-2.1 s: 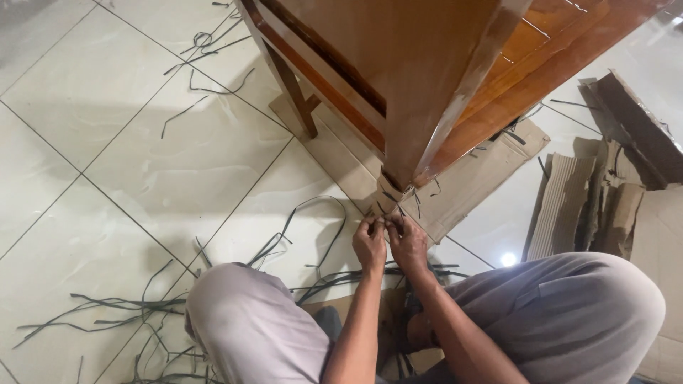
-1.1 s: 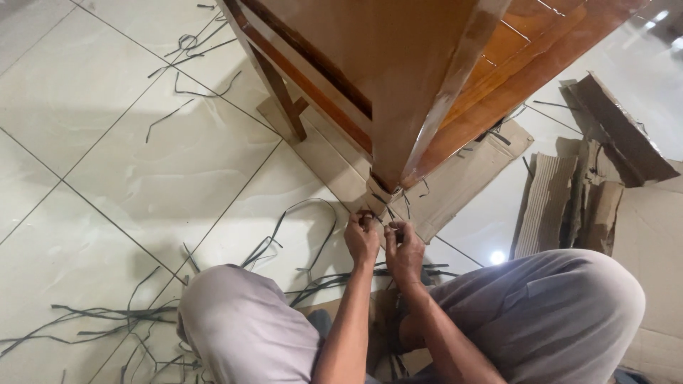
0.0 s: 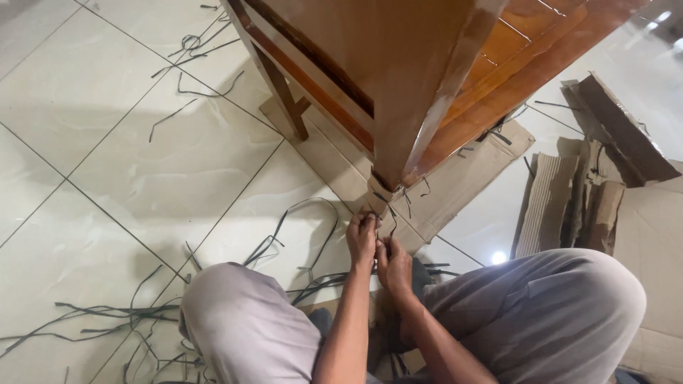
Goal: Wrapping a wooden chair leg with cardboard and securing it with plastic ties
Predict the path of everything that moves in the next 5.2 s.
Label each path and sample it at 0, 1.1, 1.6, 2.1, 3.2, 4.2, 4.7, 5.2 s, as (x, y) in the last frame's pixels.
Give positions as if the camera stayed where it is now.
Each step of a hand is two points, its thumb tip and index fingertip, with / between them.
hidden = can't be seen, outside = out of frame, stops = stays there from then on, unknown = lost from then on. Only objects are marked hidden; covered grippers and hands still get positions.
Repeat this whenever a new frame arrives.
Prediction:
short black plastic tie: (384, 221) (373, 209) stops
left hand: (372, 215)/(372, 218) (366, 232)/(365, 229) (362, 241)/(363, 237) (365, 243)/(366, 240) (322, 248)/(323, 246) (327, 253)/(327, 251) (288, 285)/(283, 281) (247, 329)/(243, 328)
right hand: (379, 244)/(379, 246) (373, 263)/(373, 262) (376, 261)/(376, 262) (376, 260)/(377, 261) (354, 249)/(357, 251) (340, 247)/(341, 250) (301, 265)/(305, 266) (257, 315)/(266, 308)

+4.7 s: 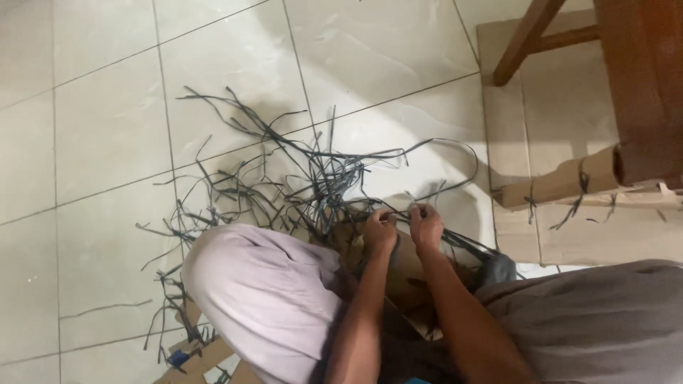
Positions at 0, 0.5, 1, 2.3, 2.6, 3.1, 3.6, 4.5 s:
long black plastic tie: hidden hidden (217, 184) (211, 174) (309, 175) (398, 187) (422, 207) (407, 184)
left hand: (393, 215)/(388, 209) (339, 223)/(337, 220) (285, 219)/(290, 215) (214, 177)/(217, 171) (305, 175)/(311, 169) (408, 199)/(406, 200) (421, 219)/(419, 218) (408, 179)/(408, 178)
right hand: (416, 207)/(417, 210) (350, 218)/(357, 218) (328, 237)/(333, 231) (320, 238)/(321, 239) (354, 191)/(350, 192) (420, 195)/(420, 196) (427, 206)/(428, 210) (438, 193)/(430, 193)

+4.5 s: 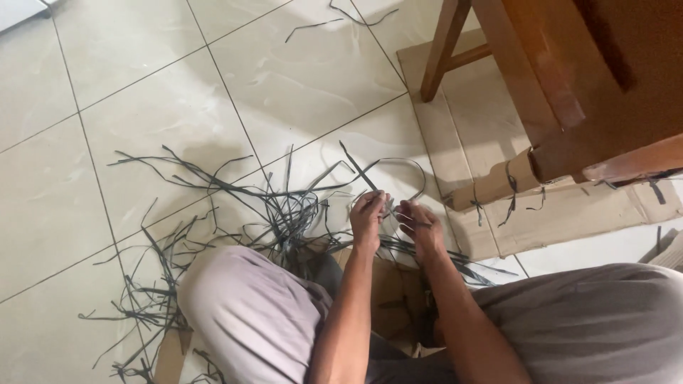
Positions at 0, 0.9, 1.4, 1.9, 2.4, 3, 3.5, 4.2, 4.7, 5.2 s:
long black plastic tie: (381, 198) (430, 214) (458, 225) (463, 236) (464, 216) (448, 216) (454, 216) stops
left hand: (383, 193)/(382, 193) (433, 207)/(430, 207) (441, 197)/(440, 202) (444, 199)/(439, 195) (454, 193)/(454, 191) (449, 199)/(444, 201) (450, 206)/(442, 208) (446, 220)/(443, 217) (453, 226)/(447, 225) (445, 231)/(446, 228)
right hand: (413, 201)/(404, 203) (436, 222)/(437, 214) (472, 244)/(469, 248) (503, 269)/(493, 267) (490, 235)/(487, 234) (462, 234)/(456, 226) (466, 233)/(468, 221) (455, 241)/(449, 232) (432, 243)/(431, 241) (456, 224)/(456, 222)

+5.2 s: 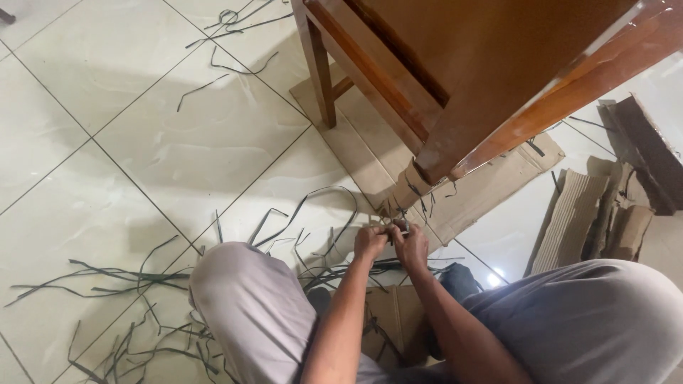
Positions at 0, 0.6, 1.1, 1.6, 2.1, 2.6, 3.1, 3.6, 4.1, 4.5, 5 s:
long black plastic tie: (391, 222) (390, 223) (391, 223) (388, 221) (387, 217) (387, 216) (386, 213) stops
left hand: (387, 237)/(388, 232) (384, 232)/(384, 230) (387, 229)/(385, 231) (384, 229)/(385, 229) (380, 222)/(380, 228) (384, 213)/(388, 217) (384, 228)/(388, 218) (373, 218)/(375, 218) (365, 210)/(365, 210) (374, 220)/(379, 221) (376, 219)/(380, 220)
right hand: (392, 228)/(393, 225) (390, 238)/(391, 238) (388, 242)/(390, 239) (397, 236)/(391, 223) (389, 232)/(388, 227) (391, 226)/(389, 230) (389, 224)/(391, 228) (394, 224)/(397, 222) (408, 220)/(406, 216) (403, 219)/(399, 210) (410, 224)/(402, 220)

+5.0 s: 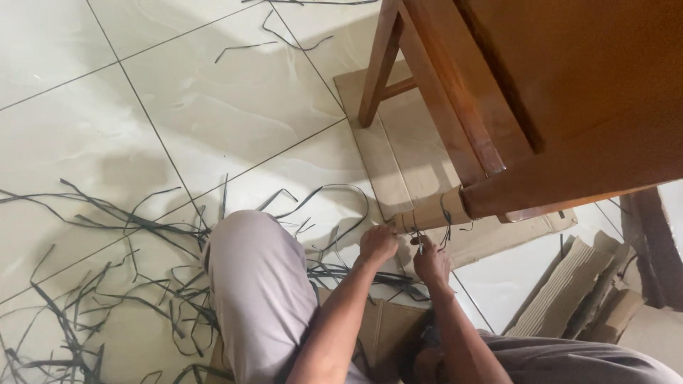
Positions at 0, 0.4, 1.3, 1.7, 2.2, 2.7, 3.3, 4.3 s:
left hand: (390, 236)/(392, 238) (389, 226)/(391, 232) (409, 247)/(408, 244) (402, 250)/(406, 247) (395, 243)/(399, 240) (394, 213)/(399, 223) (403, 229)/(401, 239) (399, 224)/(398, 234)
right hand: (421, 250)/(413, 244) (410, 253)/(402, 249) (416, 245)/(417, 244) (411, 238)/(412, 239) (408, 241)/(407, 236) (404, 236)/(407, 235) (406, 238)/(407, 239) (407, 241)/(406, 237)

